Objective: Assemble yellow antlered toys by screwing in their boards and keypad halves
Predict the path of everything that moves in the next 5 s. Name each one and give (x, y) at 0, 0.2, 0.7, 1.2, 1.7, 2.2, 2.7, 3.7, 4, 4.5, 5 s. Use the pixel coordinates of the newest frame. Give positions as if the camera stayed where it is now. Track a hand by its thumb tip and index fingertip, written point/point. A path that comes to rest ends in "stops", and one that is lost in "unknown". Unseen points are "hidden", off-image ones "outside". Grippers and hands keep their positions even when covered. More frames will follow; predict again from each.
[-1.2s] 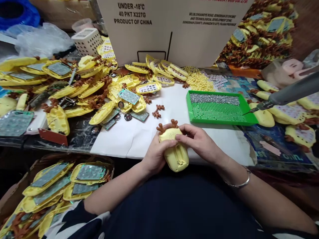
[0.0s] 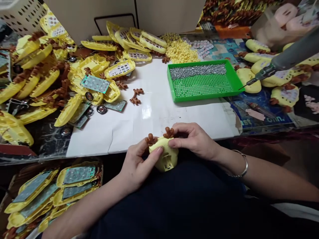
yellow antlered toy: (163, 153) (159, 149) (152, 148) (153, 149) (163, 145) (167, 152) (170, 142) (172, 133) (168, 135) (161, 135) (156, 129)
left hand: (163, 147)/(165, 145) (155, 144)/(157, 136) (152, 142)/(147, 134) (159, 152)/(156, 142) (164, 154)/(166, 141) (169, 160)/(173, 149) (166, 153)/(167, 135) (162, 143)/(163, 135) (162, 142)/(165, 133) (161, 141)/(162, 131) (159, 131)/(158, 125)
right hand: (165, 143)/(169, 143) (159, 145)/(160, 138) (157, 152)/(158, 146) (161, 153)/(159, 138) (165, 147)/(166, 132) (168, 155)/(166, 149) (178, 141)/(176, 137) (175, 137)/(174, 118) (168, 139)/(166, 130) (161, 142)/(158, 128) (158, 131)/(152, 122)

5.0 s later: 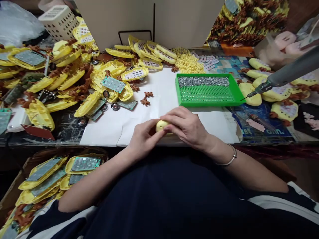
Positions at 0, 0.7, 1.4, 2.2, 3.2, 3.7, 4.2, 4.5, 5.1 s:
yellow antlered toy: (163, 127) (167, 125) (162, 133) (175, 119) stops
gray electric screwdriver: (293, 70) (293, 70) (293, 70) (255, 10) (269, 8) (265, 19) (264, 13) (264, 10) (246, 11)
left hand: (166, 129)/(164, 125) (162, 117)/(165, 122) (166, 122)/(167, 121) (182, 108)/(177, 109) (180, 106)/(175, 105) (180, 107)/(175, 104) (182, 107)/(175, 105) (181, 105)/(175, 104) (180, 108)/(175, 105)
right hand: (166, 128)/(160, 120) (166, 132)/(163, 121) (229, 100)/(223, 94) (217, 37)/(216, 38) outside/(232, 18) (225, 45)/(216, 44) unknown

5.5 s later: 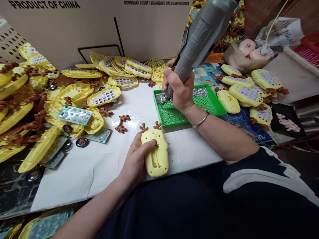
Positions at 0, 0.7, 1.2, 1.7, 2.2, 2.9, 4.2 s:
yellow antlered toy: (155, 152) (156, 152) (156, 155) (156, 162) (156, 160) (142, 142) (145, 139)
gray electric screwdriver: (199, 40) hidden hidden hidden (196, 38) (217, 26) hidden
left hand: (157, 139)/(154, 131) (160, 145)/(155, 133) (158, 145)/(154, 134) (162, 155)/(160, 144) (161, 159)/(162, 145) (146, 142)/(141, 126) (146, 138)/(144, 125)

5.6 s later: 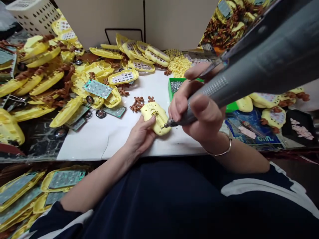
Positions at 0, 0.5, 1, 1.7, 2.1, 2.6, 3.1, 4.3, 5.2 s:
yellow antlered toy: (156, 118) (155, 118) (156, 118) (154, 131) (180, 145) (184, 141) (185, 142) outside hidden
gray electric screwdriver: hidden hidden (238, 65) (263, 29) stops
left hand: (158, 117)/(155, 105) (160, 119)/(157, 105) (163, 118)/(159, 107) (157, 122)/(165, 128) (184, 133)/(188, 146) (183, 145)/(185, 137) (182, 144)/(186, 140) (177, 139)/(176, 134) (99, 68)/(103, 69)

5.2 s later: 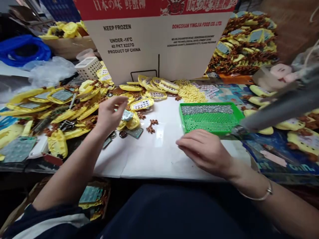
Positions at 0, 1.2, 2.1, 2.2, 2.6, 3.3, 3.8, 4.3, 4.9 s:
yellow back shell with antlers: hidden hidden (102, 71) (103, 74) (136, 109) (168, 164) (171, 168) (174, 160) (174, 160)
brown-backed circuit board: hidden hidden hidden hidden (159, 132) (175, 138) (178, 136) stops
small round black speaker: hidden hidden hidden hidden hidden hidden (190, 163) (195, 150) (195, 151)
yellow keypad front shell: (142, 104) (151, 105) (154, 109) stops
left hand: (127, 103)/(129, 102) (133, 105)/(127, 93) (92, 60)/(113, 61) (93, 65)/(115, 64) (122, 108)/(149, 102) (162, 173)/(171, 157) (174, 183)/(175, 156) (177, 173)/(176, 148) (178, 174)/(174, 147)
right hand: (182, 146)/(176, 146) (146, 100)/(145, 102) (141, 98)/(133, 87) (149, 96)/(141, 88) (149, 118)/(143, 126) (181, 142)/(180, 142) (195, 167)/(188, 161) (195, 151)/(191, 147) (188, 169)/(185, 165)

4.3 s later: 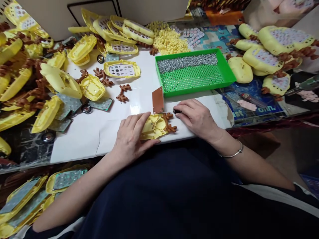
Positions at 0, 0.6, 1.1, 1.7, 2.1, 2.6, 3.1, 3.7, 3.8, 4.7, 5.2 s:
brown-backed circuit board: (158, 100) (158, 100) (158, 100) (158, 100) (158, 100) (158, 100) (158, 100) (158, 100) (158, 100) (155, 100) (162, 105)
small round black speaker: (176, 111) (176, 111) (176, 111) (165, 121) (160, 124) stops
left hand: (159, 138)/(153, 112) (159, 138)/(151, 112) (160, 138)/(151, 111) (156, 138)/(148, 109) (157, 138)/(149, 109) (156, 138)/(148, 108) (156, 138)/(148, 108) (157, 138)/(147, 108) (157, 138)/(147, 108) (156, 138)/(146, 107) (157, 126)/(151, 115)
right hand: (176, 112)/(172, 109) (169, 131)/(166, 128) (174, 128)/(168, 124) (168, 119)/(165, 119) (163, 122)/(163, 123) (161, 121)/(164, 125) (162, 120)/(165, 125) (161, 123)/(162, 127) (162, 122)/(164, 125) (159, 101)/(157, 86) (164, 110)/(165, 108)

